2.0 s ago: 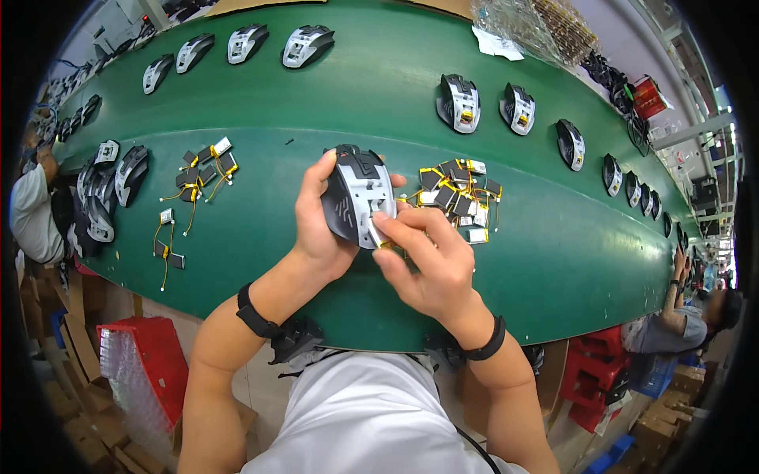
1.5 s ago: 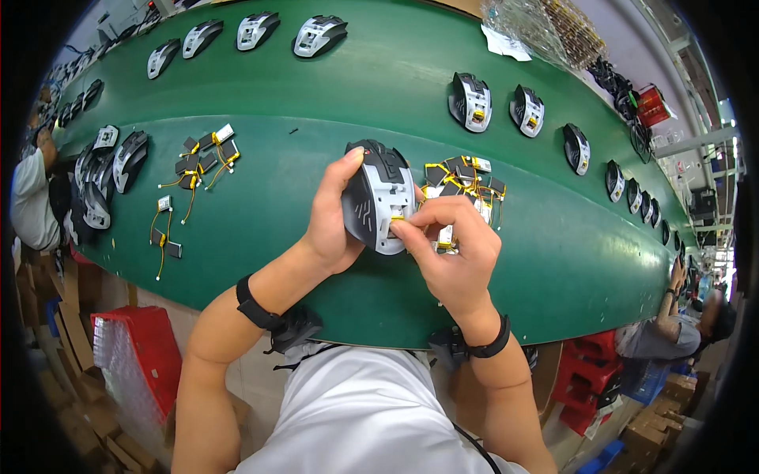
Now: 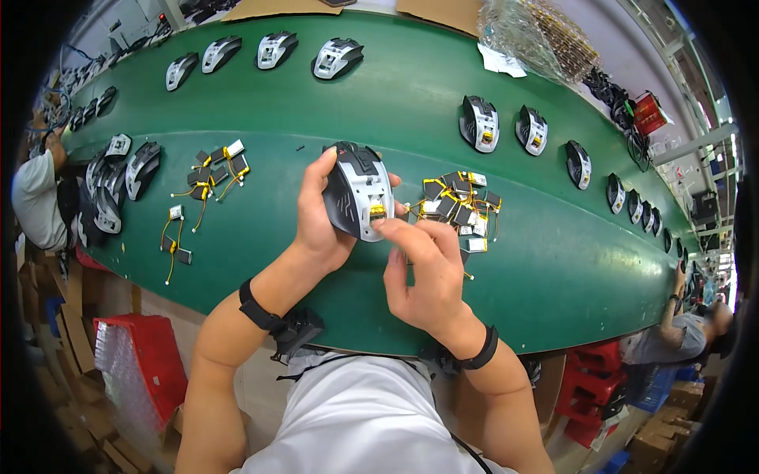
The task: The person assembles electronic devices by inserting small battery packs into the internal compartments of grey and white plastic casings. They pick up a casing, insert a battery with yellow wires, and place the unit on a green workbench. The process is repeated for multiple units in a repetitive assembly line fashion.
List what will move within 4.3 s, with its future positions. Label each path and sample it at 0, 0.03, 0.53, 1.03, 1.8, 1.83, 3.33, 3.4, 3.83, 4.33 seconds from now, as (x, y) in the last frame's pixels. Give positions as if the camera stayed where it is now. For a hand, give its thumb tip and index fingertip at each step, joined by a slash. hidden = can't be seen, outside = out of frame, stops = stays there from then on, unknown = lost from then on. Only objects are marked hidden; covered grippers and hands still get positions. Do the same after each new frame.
grey and black mouse casing: (358, 191) (360, 190) (404, 89) (411, 89) stops
grey and black mouse casing: (338, 58) (338, 58) (338, 58) (345, 55) (349, 162) (348, 168) (313, 187) (315, 188) (319, 190) (305, 186)
small battery pack with yellow wires: (377, 212) (379, 212) (419, 105) (414, 98) stops
small battery pack with yellow wires: hidden hidden hidden hidden (418, 245) (416, 248) (385, 246) (384, 246) (384, 250) (367, 253)
left hand: (328, 148)/(385, 157) (329, 149)/(386, 158) (396, 70)/(400, 78) (358, 60)/(326, 37) (328, 151)/(358, 147) (332, 162)/(361, 154) (323, 153)/(364, 166) (323, 152)/(365, 167) (327, 155)/(365, 174) (314, 154)/(351, 169)
right hand: (398, 251)/(387, 226) (398, 251)/(384, 229) (476, 195)/(474, 189) (455, 201)/(457, 193) (405, 209)/(395, 206) (400, 211)/(391, 209) (370, 233)/(367, 225) (369, 234)/(366, 226) (365, 234)/(363, 227) (351, 240)/(347, 228)

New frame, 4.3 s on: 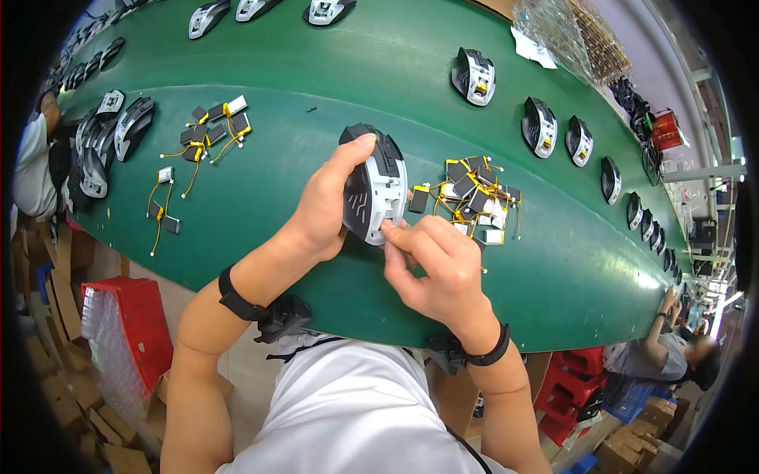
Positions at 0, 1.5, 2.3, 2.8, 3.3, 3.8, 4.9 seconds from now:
grey and black mouse casing: (374, 185) (365, 178) (360, 178) (365, 183) (336, 160) (341, 168) (335, 158)
small battery pack with yellow wires: (415, 261) (390, 209) (378, 212) (382, 213) (377, 208) (376, 220) (359, 188)
left hand: (364, 135)/(402, 158) (341, 127)/(389, 147) (343, 130)/(392, 149) (350, 135)/(397, 157) (319, 156)/(360, 99) (322, 167)/(363, 107) (312, 112)/(367, 122)
right hand: (396, 242)/(397, 231) (380, 224)/(398, 189) (380, 229)/(386, 211) (382, 224)/(401, 214) (377, 216)/(367, 180) (378, 219)/(361, 195) (385, 203)/(389, 191)

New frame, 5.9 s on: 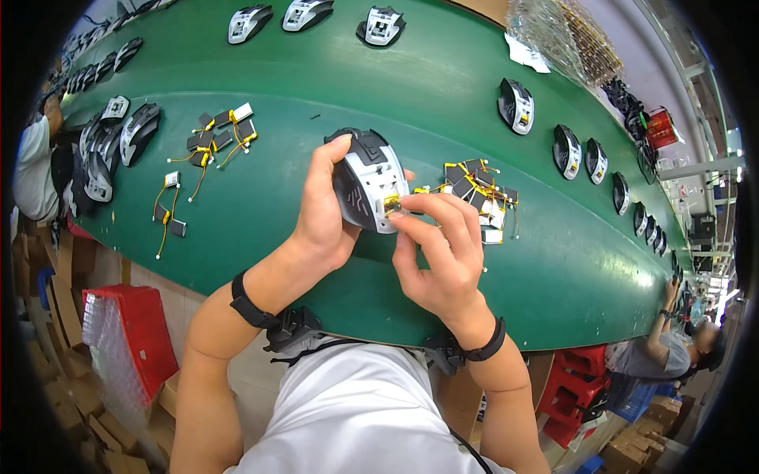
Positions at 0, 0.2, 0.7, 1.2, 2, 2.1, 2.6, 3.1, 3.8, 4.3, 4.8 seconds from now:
grey and black mouse casing: (369, 180) (373, 185) (363, 149) (436, 68) (449, 73) stops
grey and black mouse casing: (381, 26) (381, 26) (381, 26) (381, 26) (420, 45) (389, 46) (331, 148) (328, 164) (327, 168) (310, 145) (314, 156)
small battery pack with yellow wires: (391, 201) (394, 207) (378, 175) (432, 75) (443, 78) stops
small battery pack with yellow wires: hidden hidden hidden hidden hidden hidden hidden (401, 236) (384, 231) (373, 228) (357, 244)
left hand: (335, 136)/(390, 145) (341, 136)/(395, 146) (364, 107)/(387, 124) (427, 53)/(414, 43) (394, 51)/(382, 24) (371, 52)/(376, 39) (331, 137)/(363, 124) (326, 129)/(370, 140) (318, 130)/(359, 148) (283, 122)/(342, 110) (285, 189)/(337, 109)
right hand: (410, 233)/(400, 217) (412, 237)/(403, 220) (466, 186)/(469, 171) (485, 183)/(479, 173) (455, 178)/(453, 170) (447, 174)/(443, 167) (402, 196)/(404, 191) (375, 219)/(375, 208) (363, 227)/(361, 214) (351, 224)/(359, 199) (348, 220)/(333, 214)

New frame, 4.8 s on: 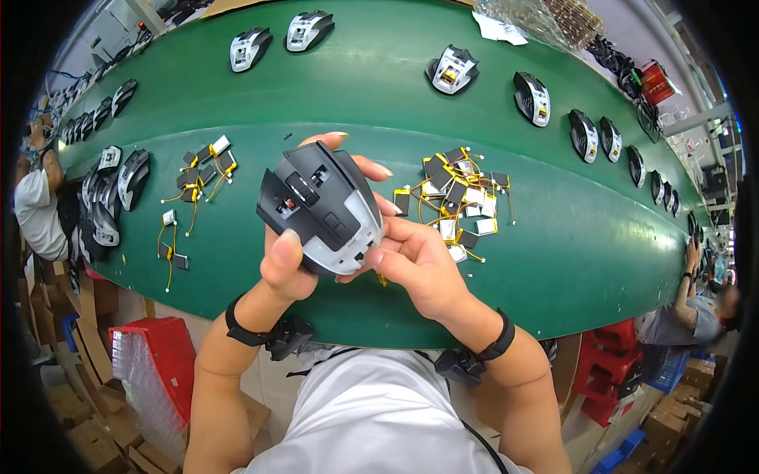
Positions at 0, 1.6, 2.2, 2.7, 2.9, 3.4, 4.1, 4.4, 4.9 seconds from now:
grey and black mouse casing: (323, 209) (342, 200) (351, 199) (330, 189) (330, 192) (319, 189) (317, 186) (319, 188) (286, 168)
small battery pack with yellow wires: (383, 276) (381, 217) (362, 245) (351, 213) (351, 215) (344, 206) (340, 202) (337, 209) (294, 192)
left hand: (293, 241)/(337, 130) (302, 156)/(360, 157) (320, 163)/(369, 166) (296, 146)/(348, 154) (294, 146)/(345, 152) (267, 154)/(322, 146) (269, 150)/(325, 147) (271, 147)/(329, 145) (254, 113)/(320, 122)
right hand: (369, 253)/(352, 247) (386, 227)/(378, 200) (360, 248)/(373, 238) (365, 235)/(365, 219) (367, 227)/(368, 216) (343, 225)/(344, 215) (362, 240)/(332, 210) (363, 235)/(334, 223) (385, 193)/(379, 183)

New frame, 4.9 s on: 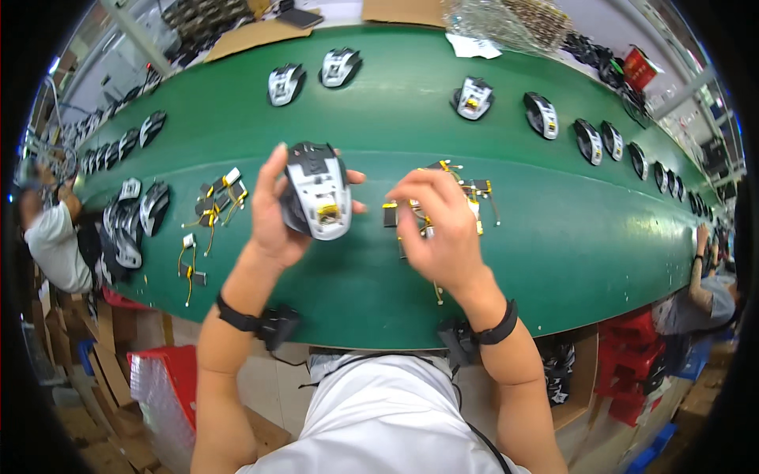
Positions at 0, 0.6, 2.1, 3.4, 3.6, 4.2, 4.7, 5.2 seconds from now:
grey and black mouse casing: (318, 191) (402, 93) (405, 104) stops
grey and black mouse casing: (339, 68) (339, 68) (320, 187) (325, 203) (323, 196) (318, 181) (313, 180) (335, 192)
small battery pack with yellow wires: (328, 212) (401, 105) (394, 113) stops
small battery pack with yellow wires: hidden hidden hidden hidden hidden (387, 240) (386, 239) (388, 189)
left hand: (289, 141)/(349, 148) (393, 76)/(380, 60) (306, 186)/(338, 158) (322, 230)/(343, 161) (310, 226)/(343, 153) (280, 182)/(336, 149) (274, 175)/(328, 149) (301, 164)/(344, 166)
right hand: (411, 209)/(405, 201) (459, 206)/(465, 199) (375, 222)/(372, 223) (364, 222)/(376, 225) (362, 215)/(371, 217) (358, 203)/(363, 204) (354, 215)/(361, 212) (380, 195)/(380, 168)

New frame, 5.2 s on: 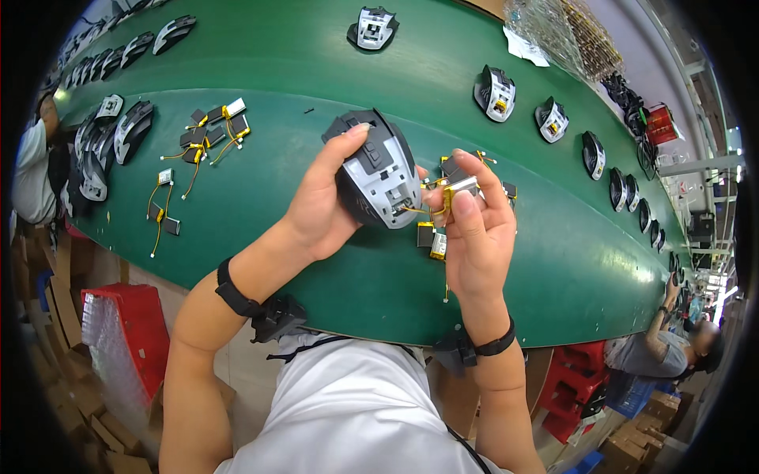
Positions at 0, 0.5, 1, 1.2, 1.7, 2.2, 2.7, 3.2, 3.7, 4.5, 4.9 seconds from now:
grey and black mouse casing: (374, 169) (364, 169) (360, 166) (358, 167) (365, 184) (358, 173) (353, 173) (350, 173) (356, 182) (339, 164) (352, 179)
small battery pack with yellow wires: (461, 190) (402, 202) (378, 215) (376, 216) (386, 220) (375, 220) (364, 228) (363, 238) (385, 190) (359, 209) (367, 214)
left hand: (354, 125)/(403, 142) (338, 122)/(389, 138) (338, 111)/(388, 138) (338, 108)/(391, 140) (344, 122)/(392, 156) (327, 111)/(391, 145) (329, 105)/(387, 143) (332, 106)/(380, 145) (342, 124)/(379, 151) (312, 104)/(364, 135) (333, 114)/(373, 145)
right hand: (454, 196)/(452, 160) (396, 209)/(410, 178) (386, 232)/(388, 207) (383, 232)/(393, 218) (392, 229)/(405, 218) (386, 241)/(392, 237) (376, 249)/(387, 251) (369, 239)/(383, 235) (382, 217)/(403, 165) (373, 225)/(362, 209) (369, 221)/(382, 214)

